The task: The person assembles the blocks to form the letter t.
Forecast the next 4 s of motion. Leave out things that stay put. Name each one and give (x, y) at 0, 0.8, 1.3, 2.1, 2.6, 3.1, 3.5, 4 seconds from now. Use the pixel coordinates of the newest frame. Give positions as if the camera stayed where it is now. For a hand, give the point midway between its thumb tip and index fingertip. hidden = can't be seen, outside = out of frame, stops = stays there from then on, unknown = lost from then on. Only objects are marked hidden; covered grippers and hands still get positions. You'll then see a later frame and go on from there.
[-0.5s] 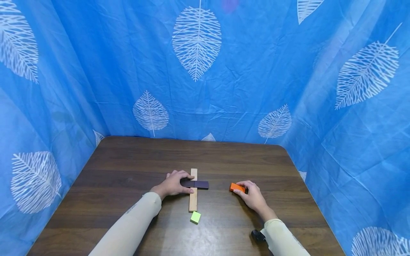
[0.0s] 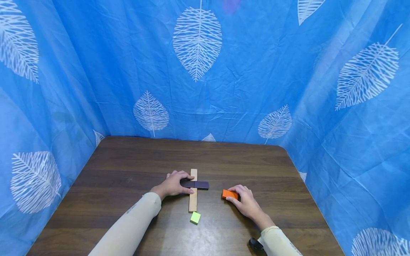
orange rectangular block: (230, 195) (215, 209) (212, 213) stops
right hand: (228, 196) (214, 211) (209, 215) (207, 217) stops

